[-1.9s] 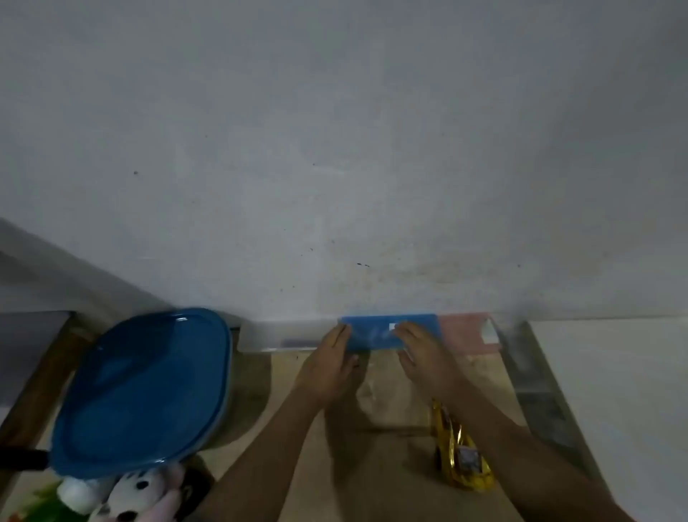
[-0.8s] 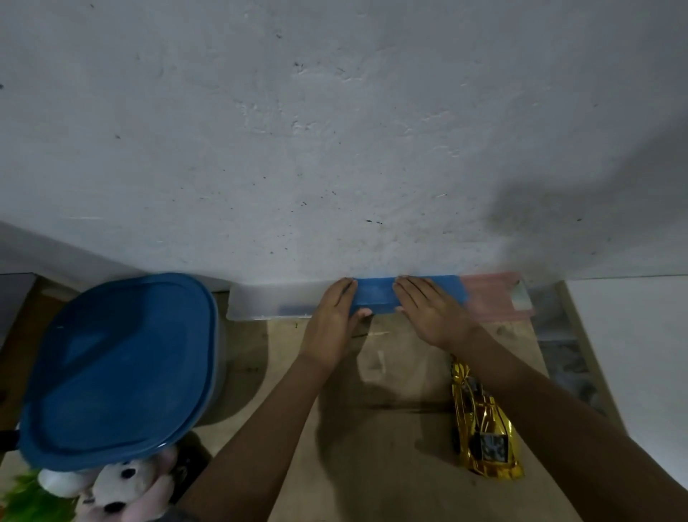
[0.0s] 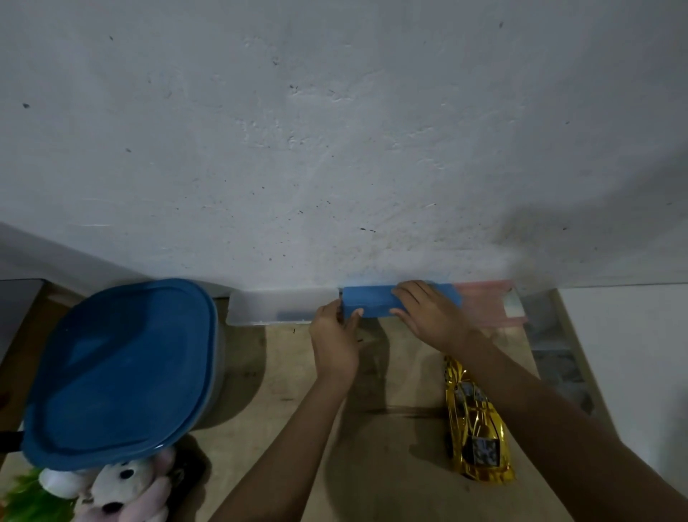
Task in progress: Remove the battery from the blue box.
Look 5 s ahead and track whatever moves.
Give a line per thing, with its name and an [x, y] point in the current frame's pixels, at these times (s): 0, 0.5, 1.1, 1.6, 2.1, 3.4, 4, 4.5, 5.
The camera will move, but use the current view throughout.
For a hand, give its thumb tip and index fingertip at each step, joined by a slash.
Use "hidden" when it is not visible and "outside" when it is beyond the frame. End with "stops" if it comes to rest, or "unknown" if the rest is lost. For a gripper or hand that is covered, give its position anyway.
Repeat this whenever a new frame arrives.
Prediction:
bunch of three batteries: hidden [375, 303] [375, 303] [371, 307] [360, 302] [371, 308] [364, 306] [387, 341] [369, 354]
left hand: [359, 308]/[351, 307] [361, 306]/[356, 313] [363, 322]/[353, 308] [356, 332]/[351, 315] [354, 332]/[351, 318] [353, 329]/[352, 315] [360, 332]/[362, 331] [355, 335]/[356, 328] [347, 331]/[350, 326]
right hand: [392, 306]/[398, 294] [396, 292]/[398, 289] [410, 280]/[413, 281] [397, 324]/[388, 309] [381, 328]/[376, 310] [368, 308]/[381, 309] [363, 303]/[372, 300] [383, 337]/[384, 323] [378, 356]/[377, 345]

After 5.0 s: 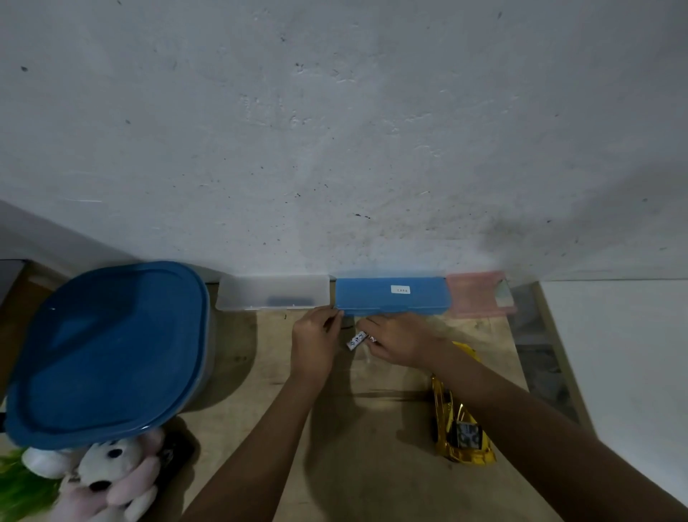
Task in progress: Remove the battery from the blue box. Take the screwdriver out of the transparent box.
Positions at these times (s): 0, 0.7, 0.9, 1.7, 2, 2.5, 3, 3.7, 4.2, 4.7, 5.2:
bunch of three batteries: [359, 339] [379, 331] stops
transparent plastic box: [273, 293] [273, 293] [273, 293] [273, 293] [273, 292] [279, 294] [281, 293] [281, 298] [282, 303] [286, 304] [275, 308]
black-handled screwdriver: hidden hidden hidden hidden hidden hidden hidden [268, 291] [277, 306] [271, 307] [448, 335]
left hand: [338, 317]/[341, 313] [354, 302]/[349, 287] [350, 305]/[348, 288] [260, 328]/[219, 306] [251, 324]/[212, 301] [248, 304]/[219, 289] [250, 307]/[224, 293] [243, 304]/[223, 295] [236, 316]/[219, 297] [236, 322]/[223, 301] [324, 332]/[301, 305]
right hand: [368, 342]/[367, 331] [394, 308]/[392, 293] [395, 304]/[391, 288] [299, 315]/[287, 297] [275, 319]/[267, 291] [279, 315]/[278, 292] [278, 308]/[286, 285] [270, 271]/[281, 268] [292, 317]/[287, 310] [288, 305]/[283, 296] [449, 344]/[457, 353]

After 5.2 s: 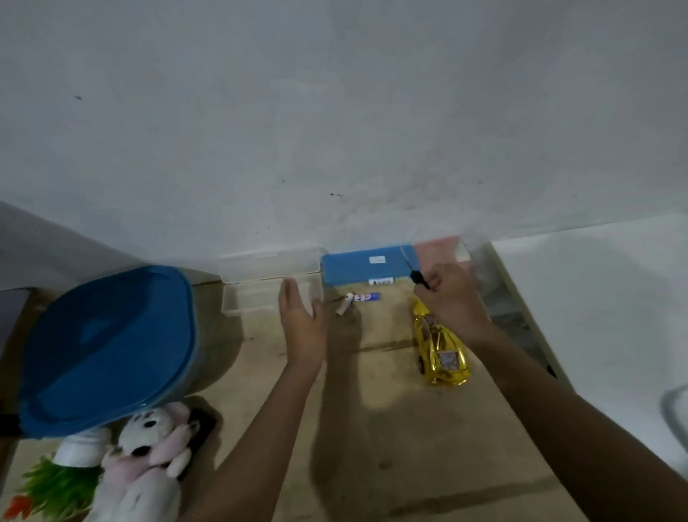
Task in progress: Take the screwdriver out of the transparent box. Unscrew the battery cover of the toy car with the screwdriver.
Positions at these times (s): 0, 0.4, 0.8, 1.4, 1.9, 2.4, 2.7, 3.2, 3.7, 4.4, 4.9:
black-handled screwdriver: [417, 277] [484, 348] [477, 354] [479, 361] [479, 361] [479, 361] [479, 361] [479, 361] [479, 361] [472, 349] [449, 212]
gold toy car: [441, 346] [438, 331] [436, 332] [404, 316] [386, 318] [385, 318] [380, 312] [382, 312] [391, 310] [372, 315] [342, 247]
black battery cover: hidden hidden hidden hidden hidden [391, 325] [385, 320] [386, 324] [395, 319] [380, 320] [348, 252]
left hand: [318, 297]/[295, 279] [467, 341]/[439, 307] [472, 350]/[438, 308] [405, 334]/[393, 293] [430, 357]/[386, 284] [384, 336]/[353, 273] [393, 349]/[348, 271] [408, 383]/[362, 279] [409, 371]/[389, 293] [387, 362]/[372, 304] [362, 299]/[339, 234]
right hand: [420, 287]/[427, 291] [484, 348]/[481, 352] [488, 354]/[484, 357] [426, 311]/[427, 271] [396, 308]/[382, 277] [385, 309]/[385, 267] [383, 300]/[384, 253] [384, 295]/[388, 245] [394, 296]/[397, 247] [459, 356]/[469, 354] [431, 214]/[438, 199]

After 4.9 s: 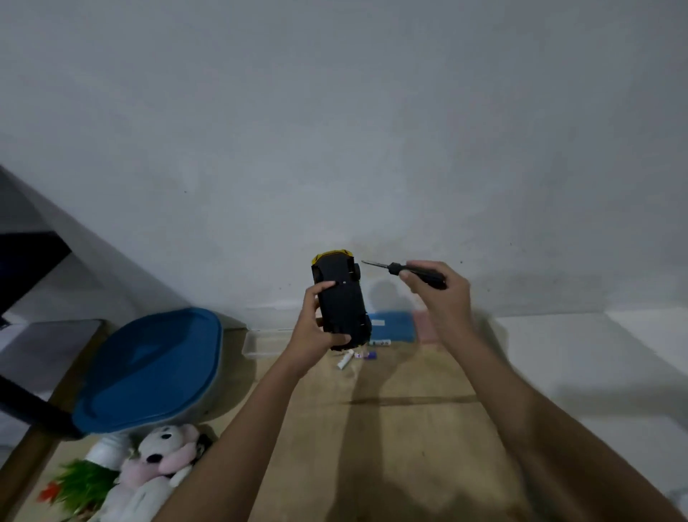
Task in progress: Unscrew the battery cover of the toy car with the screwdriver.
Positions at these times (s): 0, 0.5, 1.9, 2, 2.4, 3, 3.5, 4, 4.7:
black-handled screwdriver: [405, 271] [366, 246] [370, 249] [365, 248] [343, 258] [341, 249] [333, 255] stops
gold toy car: [341, 299] [322, 266] [325, 274] [324, 274] [318, 280] [318, 280] [319, 280] [314, 277] [320, 283]
black battery cover: [342, 300] [325, 268] [326, 275] [325, 275] [320, 281] [321, 281] [320, 281] [315, 278] [321, 284]
left hand: [350, 339]/[336, 287] [336, 305]/[316, 251] [337, 311]/[323, 258] [337, 310]/[323, 259] [331, 315]/[317, 264] [327, 317]/[315, 267] [327, 318]/[315, 266] [324, 314]/[309, 263] [327, 319]/[317, 267]
right hand: [402, 275]/[408, 265] [372, 238]/[371, 237] [377, 238]/[379, 240] [366, 240]/[369, 239] [346, 239]/[357, 249] [330, 243]/[338, 232] [339, 241]/[342, 243] [350, 253]/[327, 243] [341, 245]/[332, 245]

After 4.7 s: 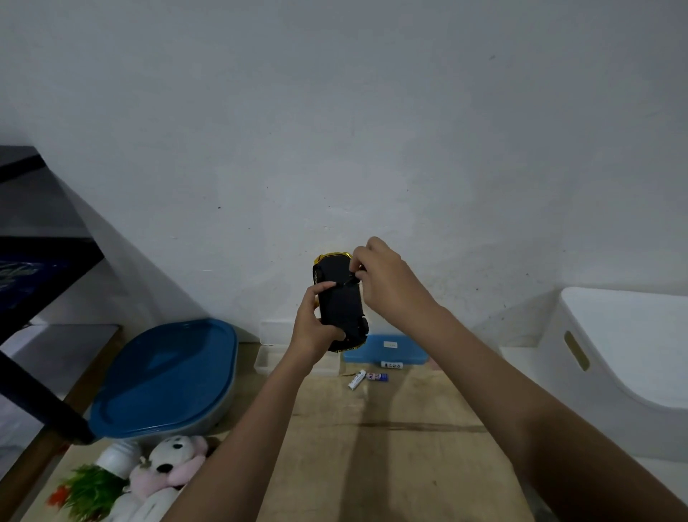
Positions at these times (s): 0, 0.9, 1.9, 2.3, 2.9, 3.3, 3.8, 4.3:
black-handled screwdriver: [356, 273] [357, 275] [335, 299] [337, 303] [343, 308] [390, 300] [458, 414] hidden
gold toy car: [340, 301] [335, 304] [314, 322] [312, 327] [321, 334] [322, 350] [346, 401] [343, 396]
black battery cover: [341, 302] [336, 306] [313, 326] [311, 333] [321, 338] [323, 353] [349, 400] [346, 395]
left hand: [345, 337]/[338, 286] [341, 337]/[330, 287] [323, 353]/[306, 303] [323, 361]/[305, 307] [334, 363]/[314, 312] [330, 379]/[316, 330] [354, 433]/[342, 379] [347, 427]/[342, 378]
right hand: [364, 266]/[356, 266] [360, 271]/[360, 264] [340, 297]/[340, 293] [342, 299]/[338, 298] [344, 301]/[346, 300] [394, 302]/[388, 296] [462, 425]/[466, 419] [405, 395]/[401, 388]

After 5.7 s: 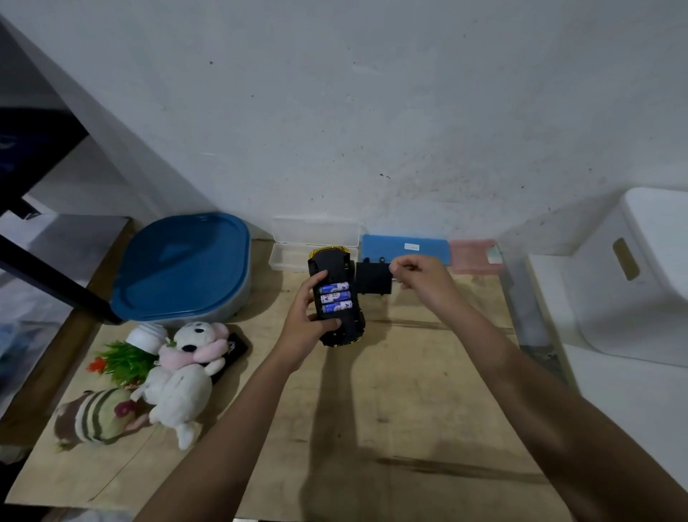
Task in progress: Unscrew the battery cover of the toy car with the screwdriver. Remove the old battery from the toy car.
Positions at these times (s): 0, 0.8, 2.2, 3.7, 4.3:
gold toy car: [335, 296] [330, 294] [360, 249] [367, 218] [367, 222]
black battery cover: [373, 277] [412, 341] stops
left hand: [338, 326]/[328, 272] [341, 321]/[320, 271] [377, 282]/[348, 219] [383, 258]/[363, 194] [375, 256]/[357, 190]
right hand: [389, 266]/[385, 266] [423, 315]/[418, 319] [364, 231]/[376, 231] [359, 225]/[379, 222] [359, 223]/[364, 205]

